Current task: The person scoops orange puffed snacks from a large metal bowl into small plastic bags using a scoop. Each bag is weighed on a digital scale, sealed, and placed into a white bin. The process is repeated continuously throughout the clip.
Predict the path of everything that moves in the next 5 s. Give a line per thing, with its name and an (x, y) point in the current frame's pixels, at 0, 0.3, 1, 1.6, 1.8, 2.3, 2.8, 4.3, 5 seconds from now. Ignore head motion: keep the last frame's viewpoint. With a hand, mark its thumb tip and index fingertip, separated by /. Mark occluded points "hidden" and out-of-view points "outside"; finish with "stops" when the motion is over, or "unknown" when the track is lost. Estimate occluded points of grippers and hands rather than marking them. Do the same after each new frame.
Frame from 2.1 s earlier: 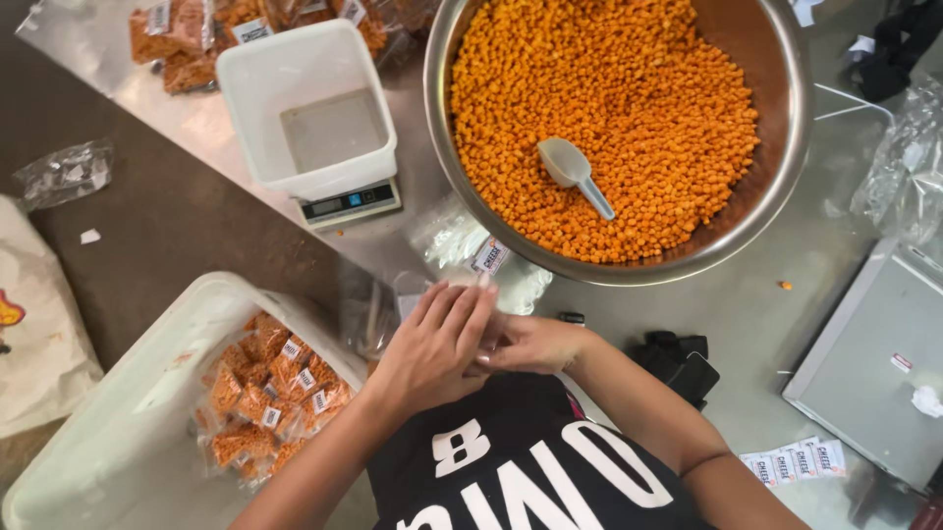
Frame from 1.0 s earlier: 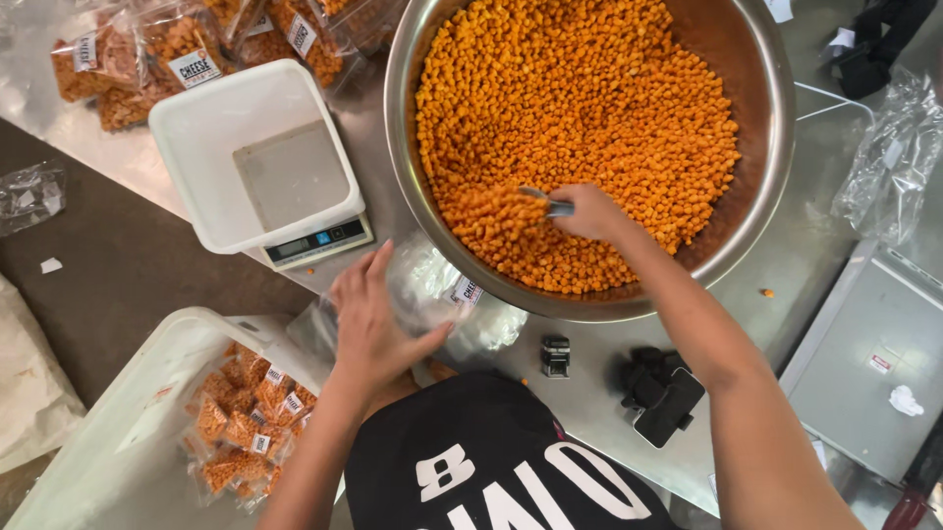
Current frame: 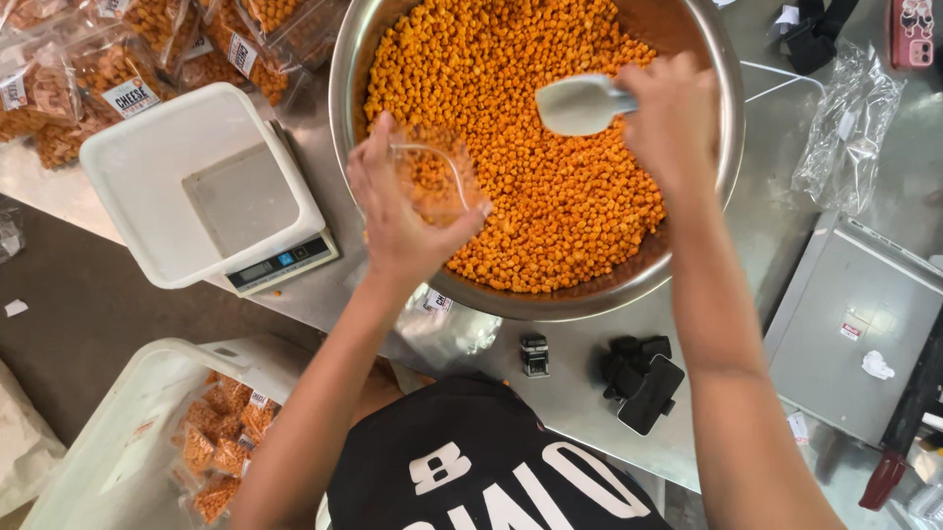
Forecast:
grey plastic scoop: (586, 105) (466, 205) (468, 182) (494, 202) (495, 194) (492, 171) (488, 166) (540, 212) (553, 216)
clear plastic zip bag: (427, 188) (398, 181) (419, 213) (365, 243) (388, 232) (416, 220) (401, 212) (222, 227) (222, 227)
left hand: (481, 210)/(383, 120) (455, 195)/(351, 104) (489, 219)/(424, 125) (418, 262)/(323, 181) (436, 249)/(363, 169) (479, 228)/(428, 142) (450, 224)/(384, 141) (242, 373)/(167, 384) (227, 289)/(196, 268)
right hand: (637, 109)/(620, 84) (486, 214)/(476, 195) (503, 168)/(479, 157) (523, 204)/(515, 185) (521, 202)/(512, 178) (549, 173)/(529, 135) (555, 174)/(541, 131) (568, 233)/(582, 210) (578, 239)/(594, 218)

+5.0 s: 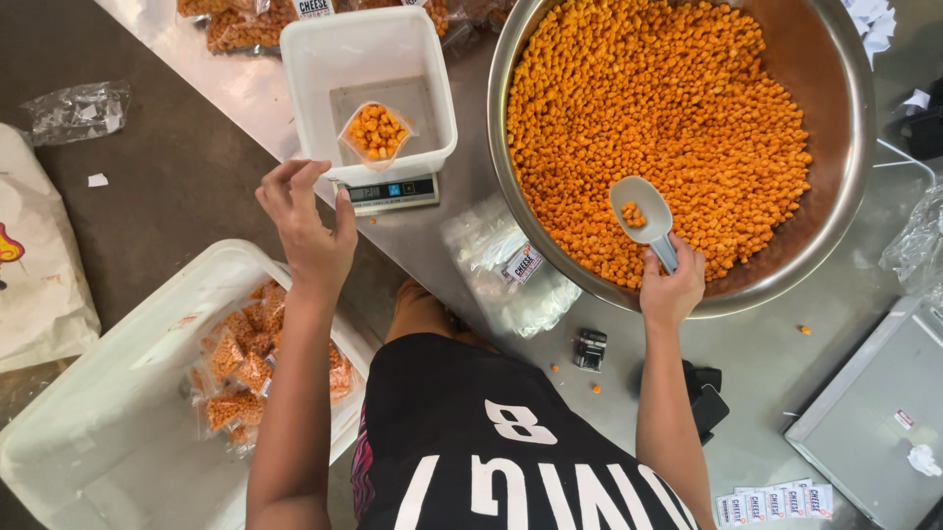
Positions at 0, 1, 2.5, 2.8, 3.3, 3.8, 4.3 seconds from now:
grey plastic scoop: (645, 218) (632, 228) hidden hidden (612, 230) stops
clear plastic zip bag: (374, 134) (608, 208) (635, 217) (618, 212) (663, 126) (392, 51) (409, 128)
left hand: (340, 195)/(328, 164) (589, 96)/(574, 108) (586, 146)/(586, 147) (579, 151)/(578, 141) (601, 142)/(633, 139) (355, 40)/(355, 34) (356, 136)/(326, 97)
right hand: (649, 252)/(671, 236) (630, 254)/(652, 240) (619, 267)/(641, 253) (624, 267)/(642, 251) (622, 260)/(637, 243) (621, 254)/(637, 238) (624, 252)/(641, 235)

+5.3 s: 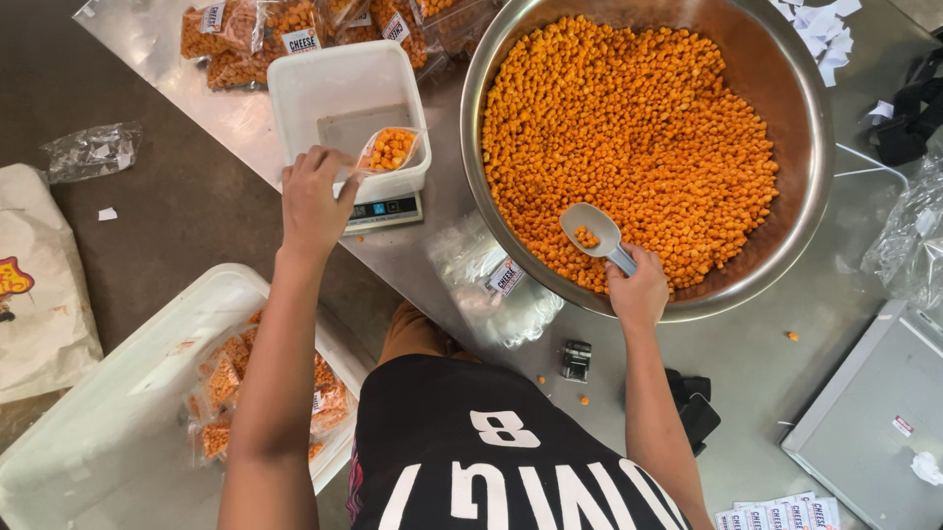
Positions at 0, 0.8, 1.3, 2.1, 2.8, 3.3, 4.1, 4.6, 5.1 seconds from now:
clear plastic zip bag: (389, 152) (401, 76) (447, 64) (368, 146) stops
square white plastic tub: (349, 122) (349, 122) (349, 122) (349, 122) (355, 118) (333, 109) stops
left hand: (354, 178)/(350, 159) (524, 56)/(541, 43) (489, 13)/outside (338, 166)/(323, 114) (287, 126)/(293, 106) (272, 112)/(269, 96) (362, 175)/(323, 115) (370, 179)/(341, 122) (359, 180)/(343, 128)

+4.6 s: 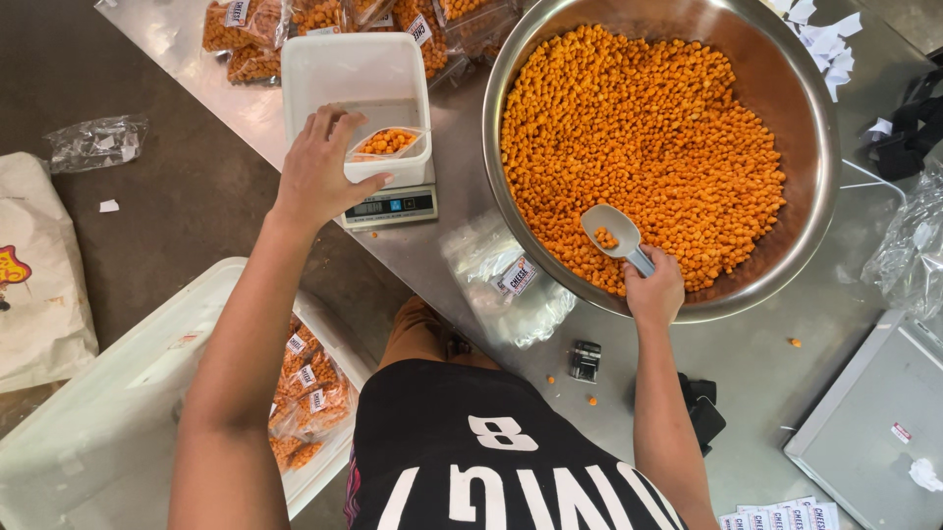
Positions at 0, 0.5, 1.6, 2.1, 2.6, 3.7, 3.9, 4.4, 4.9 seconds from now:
grey plastic scoop: (616, 237) (613, 238) (613, 244) (610, 244) (610, 243) (626, 234) (635, 234) (615, 202) (615, 202)
clear plastic zip bag: (385, 144) (385, 144) (492, 136) (481, 123) (422, 82) (386, 140) (384, 141) (443, 106) (475, 271)
left hand: (387, 178)/(361, 121) (375, 178)/(363, 127) (576, 70)/(584, 66) (567, 46)/(578, 44) outside (390, 169)/(350, 104) (391, 167)/(361, 101) (393, 121)/(397, 107) (436, 260)/(450, 237)
right hand: (626, 263)/(641, 248) (624, 264)/(638, 249) (620, 274)/(638, 259) (618, 275)/(636, 259) (619, 274)/(636, 260) (634, 266)/(650, 249) (641, 266)/(665, 248) (620, 220)/(654, 179) (533, 250)/(561, 220)

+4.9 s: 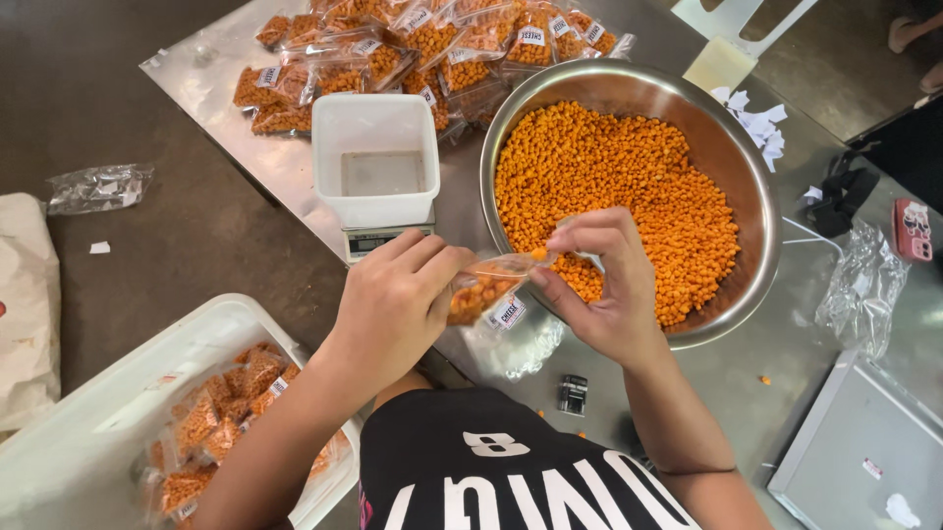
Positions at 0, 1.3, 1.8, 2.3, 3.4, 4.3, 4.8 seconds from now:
clear plastic zip bag: (483, 289) (474, 287) (573, 272) (582, 307) (278, 406) hidden hidden
clear plastic zip bag: hidden hidden hidden hidden (495, 329) (497, 339) (517, 381)
left hand: (449, 279)/(463, 258) (455, 273)/(461, 262) (549, 267)/(565, 263) (558, 304)/(583, 285) (313, 470)/(290, 423) (480, 342)/(485, 330) (505, 424)/(500, 436)
right hand: (533, 271)/(557, 243) (535, 263)/(534, 253) (629, 298)/(640, 281) (603, 315)/(607, 303) (480, 334)/(503, 306) (543, 498)/(549, 486) (506, 411)/(493, 423)

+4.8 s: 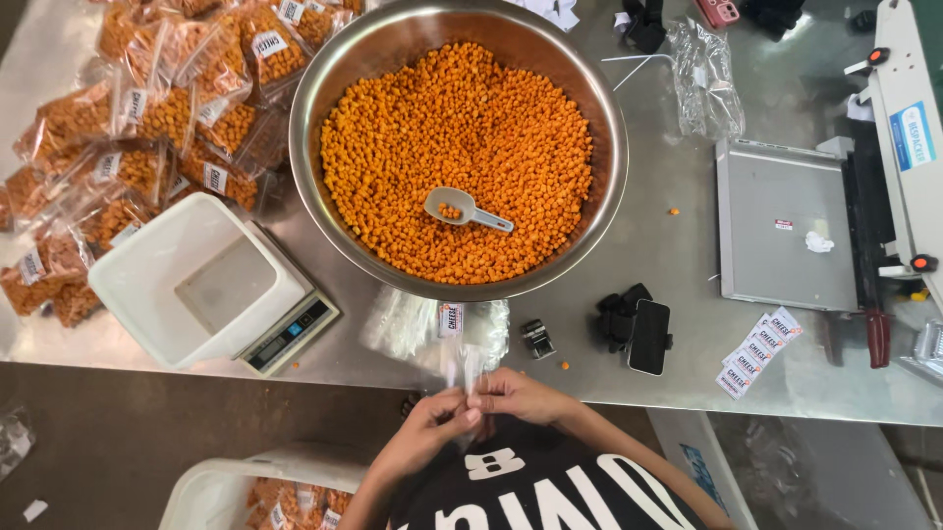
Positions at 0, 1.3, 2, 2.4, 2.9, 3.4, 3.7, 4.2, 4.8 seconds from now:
grey plastic scoop: (461, 209) (461, 209) (461, 209) (456, 215) (559, 142) (467, 194) (478, 175) (522, 95) (464, 193)
clear plastic zip bag: (463, 368) (387, 371) (410, 381) (414, 381) (355, 442) (403, 265) (421, 231) (424, 185) (396, 209)
left hand: (474, 415)/(478, 426) (443, 417)/(415, 334) (465, 414)/(470, 359) (450, 386)/(407, 331) (382, 447)/(314, 417) (438, 267)/(390, 206) (466, 239)/(424, 167) (447, 202)/(389, 140) (422, 226)/(360, 163)
right hand: (470, 400)/(467, 416) (430, 387)/(400, 373) (460, 429)/(451, 420) (476, 236)/(487, 207) (581, 143)/(566, 135) (506, 194)/(497, 180) (509, 170)/(491, 151) (566, 94)/(550, 67) (488, 191)/(474, 179)

